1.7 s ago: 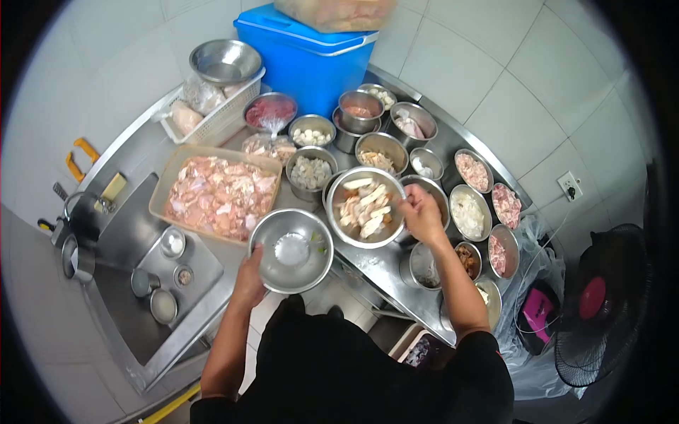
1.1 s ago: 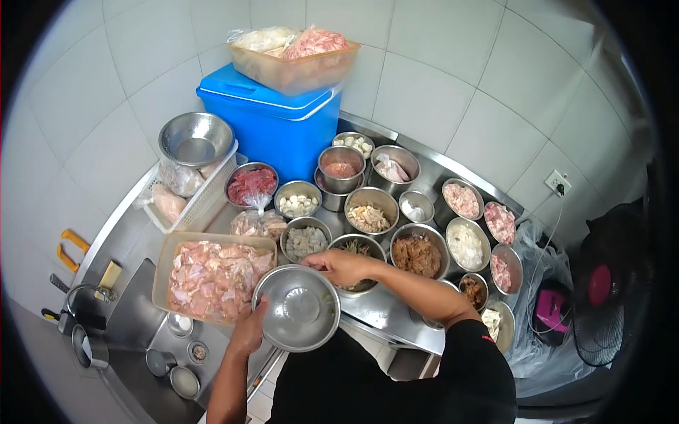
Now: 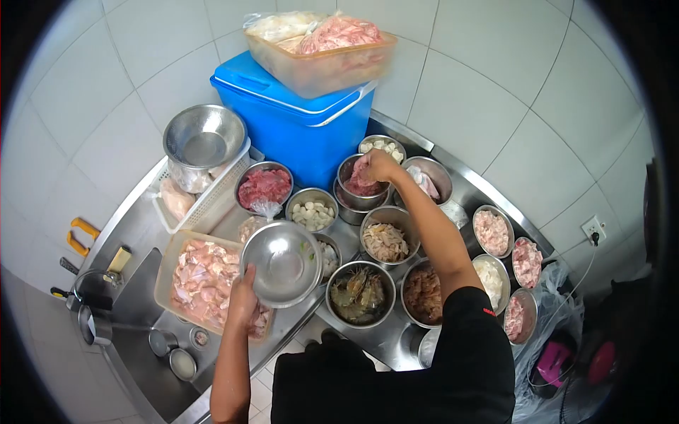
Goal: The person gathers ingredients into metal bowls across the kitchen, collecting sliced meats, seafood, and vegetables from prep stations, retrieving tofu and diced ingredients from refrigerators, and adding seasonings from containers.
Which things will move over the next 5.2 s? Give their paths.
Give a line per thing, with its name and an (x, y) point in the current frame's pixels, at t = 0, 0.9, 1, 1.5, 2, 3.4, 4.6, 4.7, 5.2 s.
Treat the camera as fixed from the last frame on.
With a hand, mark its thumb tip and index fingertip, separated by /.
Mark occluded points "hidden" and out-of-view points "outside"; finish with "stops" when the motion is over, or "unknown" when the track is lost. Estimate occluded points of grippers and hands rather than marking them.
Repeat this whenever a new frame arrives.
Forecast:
steel bowl with green fleck: (281, 264) (259, 290) (249, 305) outside outside (224, 413) outside outside outside
portion of pink minced meat: (362, 172) (254, 298) (245, 313) outside outside (227, 414) outside outside outside
handful of red sliced meat: hidden (338, 221) (338, 221) hidden hidden (358, 177) outside outside outside
left hand: (250, 264)/(260, 263) (226, 296)/(243, 295) (215, 311)/(234, 308) outside/(205, 423) outside outside/(217, 413) outside outside outside
right hand: (361, 174)/(357, 173) (251, 293)/(239, 289) (242, 299)/(232, 297) outside/(226, 419) (191, 383)/(181, 373) (359, 177)/(360, 173) outside outside outside

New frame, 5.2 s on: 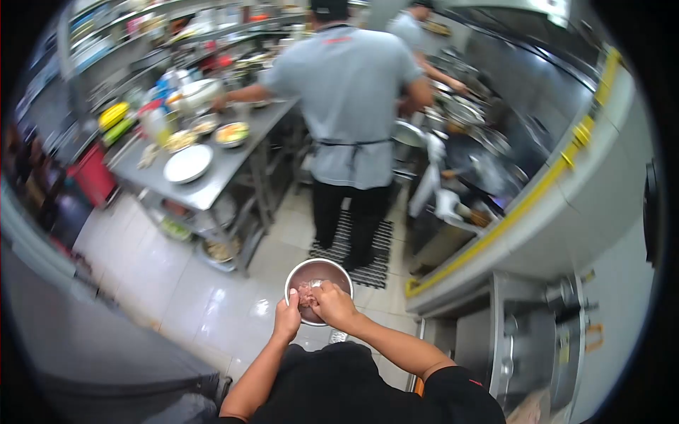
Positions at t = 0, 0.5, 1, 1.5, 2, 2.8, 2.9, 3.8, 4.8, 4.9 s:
steel bowl with green fleck: (318, 291) (194, 268) (135, 218) (124, 169) (128, 155) (131, 149) (122, 148) (132, 144) (140, 144) (140, 144)
portion of pink minced meat: (306, 297) (191, 279) (133, 226) (123, 173) (126, 160) (130, 154) (121, 153) (129, 149) (138, 148) (138, 148)
handful of red sliced meat: (316, 295) (203, 274) (138, 196) (155, 126) (220, 94) (233, 105) (232, 99) (137, 154) (139, 160) (139, 160)
shiny steel mixing bowl: hidden hidden (223, 98) (223, 98) (223, 98) (236, 102) (236, 95) (139, 147) (140, 156) (140, 156)
left hand: (296, 287)/(309, 291) (171, 270)/(184, 269) (116, 220)/(126, 220) (111, 164)/(118, 167) (118, 150)/(124, 155) (119, 144)/(125, 149) (111, 145)/(118, 149) (122, 141)/(123, 143) unknown
right hand: (312, 305)/(315, 291) (193, 267)/(193, 264) (125, 171)/(121, 180) (146, 113)/(145, 114) (216, 86)/(216, 87) (238, 96)/(241, 100) (238, 91)/(242, 94) (141, 131)/(143, 131) unknown

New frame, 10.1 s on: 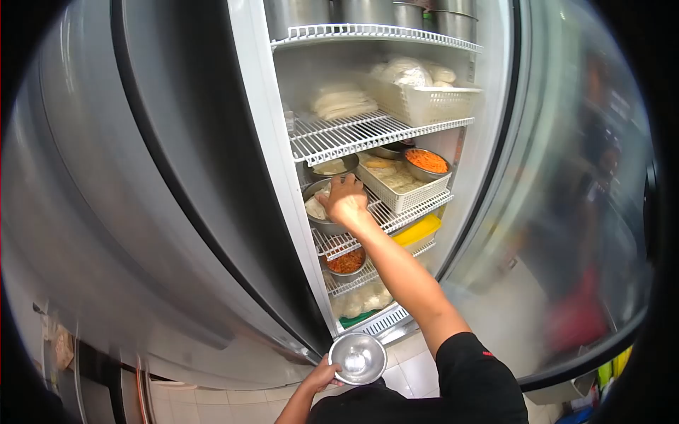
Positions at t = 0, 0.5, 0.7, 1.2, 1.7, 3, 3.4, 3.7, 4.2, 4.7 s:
shiny steel mixing bowl: (358, 358) (372, 329) (375, 315) (371, 309) (373, 303) (370, 322) (367, 324) (367, 325) (368, 326) (362, 295)
handful of white tofu slices: (329, 197) (355, 177) (389, 220) (369, 310) (375, 311) (374, 331) (368, 332) (370, 332) (369, 334) (366, 306)
white tofu slice: hidden (341, 187) (341, 187) (341, 187) (336, 187) (366, 313) (362, 315) (363, 317) (364, 317) (357, 285)
white tofu slice: hidden hidden hidden hidden hidden hidden (330, 191) (331, 185) (346, 221) (366, 271)
left hand: (341, 369)/(339, 354) (358, 340)/(354, 326) (360, 327)/(357, 315) (359, 322)/(354, 309) (357, 320)/(353, 304) (356, 337)/(354, 323) (355, 339)/(351, 327) (355, 339)/(353, 326) (352, 338)/(352, 327) (342, 307)/(349, 300)
right hand: (321, 196)/(341, 179) (360, 167)/(352, 173) (400, 205)/(384, 212) (374, 301)/(375, 290) (336, 194)/(335, 182) (331, 186)/(322, 187) (339, 189)/(326, 186) (341, 187)/(331, 181) (330, 193)/(325, 185) (366, 264)/(363, 263)

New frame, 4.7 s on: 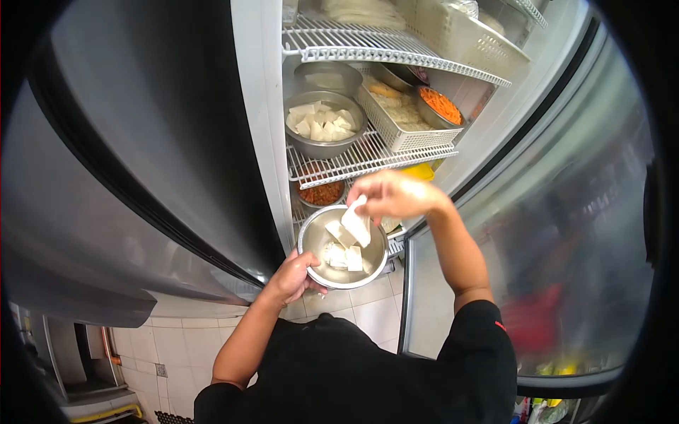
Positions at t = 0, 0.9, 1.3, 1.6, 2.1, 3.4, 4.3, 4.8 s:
shiny steel mixing bowl: (343, 246) (345, 283) (335, 288) (336, 284) (337, 300) outside outside outside
shiny steel mixing bowl: hidden hidden hidden hidden hidden hidden (333, 390) (306, 350)
glass refrigerator door: (552, 223) (552, 223) (552, 223) (552, 223) (503, 255) (384, 255) stops
handful of white tofu slices: (344, 258) (344, 292) (334, 297) (334, 291) (328, 299) outside outside hidden
white tofu slice: (338, 232) (339, 273) (332, 277) (334, 271) (338, 286) outside hidden hidden
white tofu slice: (356, 222) (359, 276) (350, 282) (351, 280) (351, 301) outside hidden hidden
white tofu slice: hidden hidden (338, 96) (358, 265) (529, 361) outside outside hidden
left hand: (317, 259)/(326, 249) (323, 298)/(326, 277) (315, 305)/(316, 279) (315, 299)/(324, 275) (315, 302)/(330, 292) (347, 408)/(340, 418) (328, 378)/(334, 378) (297, 342)/(303, 343)
right hand: (359, 214)/(353, 211) (305, 121)/(311, 109) (329, 104)/(348, 97) (352, 273)/(365, 264) (526, 365)/(529, 366) outside outside (282, 411)/(278, 407)

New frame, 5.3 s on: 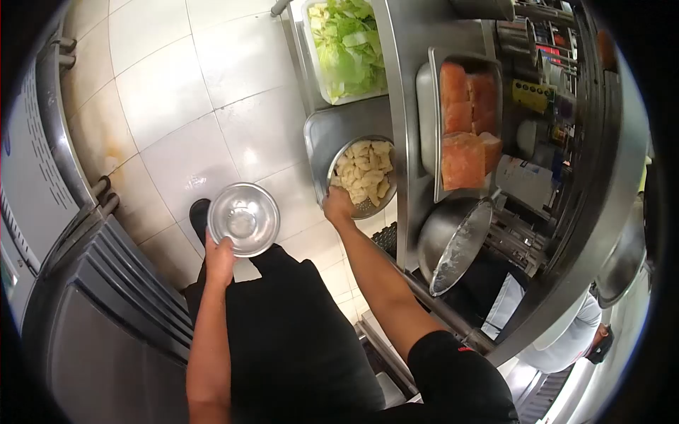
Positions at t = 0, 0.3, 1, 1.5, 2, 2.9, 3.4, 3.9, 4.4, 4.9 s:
shiny steel mixing bowl: (244, 219) (264, 226) (256, 209) (273, 207) (313, 205) (293, 218) (291, 219) (307, 205) (282, 213) (326, 284)
steel colander of battered pieces: (363, 176) (349, 180) stops
handful of pale battered pieces: hidden hidden (368, 164) (353, 169) (322, 204) (295, 212) (294, 214) (312, 197) (289, 206) (343, 270)
few pale battered pieces: hidden hidden hidden hidden hidden (354, 200) (357, 201) (297, 212) (274, 223) (303, 305)
pale battered piece: hidden hidden hidden hidden hidden hidden hidden (363, 171) (346, 197) (346, 261)
left hand: (229, 242)/(224, 221) (247, 243)/(242, 222) (239, 231)/(228, 204) (254, 228)/(247, 198) (291, 220)/(289, 190) (272, 234)/(271, 207) (271, 236)/(269, 210) (286, 217)/(287, 189) (258, 227)/(258, 202) (286, 326)/(283, 267)
right hand: (326, 195)/(331, 192) (314, 202)/(320, 201) (367, 162)/(371, 161) (345, 172)/(353, 162) (336, 206)/(331, 203) (347, 203)/(363, 194) (347, 207)/(363, 197) (358, 180)/(367, 172) (342, 212)/(344, 201) (525, 423)/(513, 420)

